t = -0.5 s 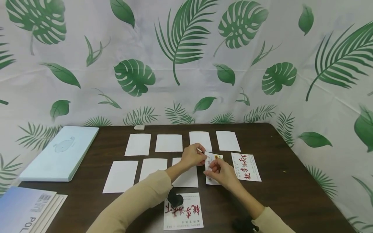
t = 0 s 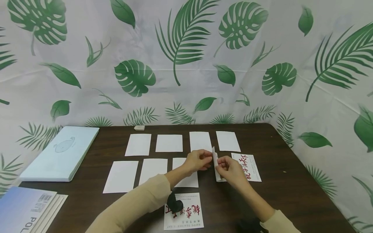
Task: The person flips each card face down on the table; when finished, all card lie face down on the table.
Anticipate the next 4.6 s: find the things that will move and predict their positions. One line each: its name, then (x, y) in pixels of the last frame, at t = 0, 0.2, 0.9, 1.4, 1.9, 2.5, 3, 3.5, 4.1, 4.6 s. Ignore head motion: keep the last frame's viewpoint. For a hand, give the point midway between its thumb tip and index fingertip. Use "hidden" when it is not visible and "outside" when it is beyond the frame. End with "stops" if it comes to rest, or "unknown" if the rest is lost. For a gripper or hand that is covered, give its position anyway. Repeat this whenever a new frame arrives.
red calligraphy card with white back: (247, 167) (247, 167) (247, 167) (247, 167) (247, 167) (246, 168) (245, 166) (245, 166) (246, 166) (253, 156)
left hand: (214, 156) (216, 159) (204, 168) (204, 172) (205, 168) (224, 158) (233, 154) (233, 154) (240, 152) (242, 162)
right hand: (219, 165) (224, 160) (227, 169) (229, 166) (254, 158) (256, 158) (254, 155) (245, 163) (246, 165) (266, 156)

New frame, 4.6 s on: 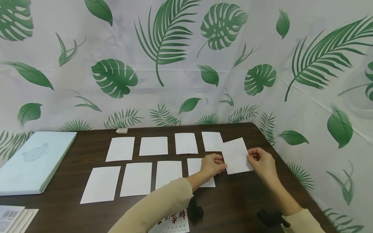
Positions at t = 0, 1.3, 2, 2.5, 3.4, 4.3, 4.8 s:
red calligraphy card with white back: (237, 156) (230, 167) stops
red calligraphy card with white back: (170, 217) (170, 217) (170, 217) (168, 213) (168, 215) (163, 213) (169, 205)
left hand: (226, 162) (221, 172) (185, 180) (152, 200) (151, 204) (156, 201) (157, 199)
right hand: (249, 155) (242, 168) (203, 177) (186, 193) (183, 197) (157, 214) (173, 203)

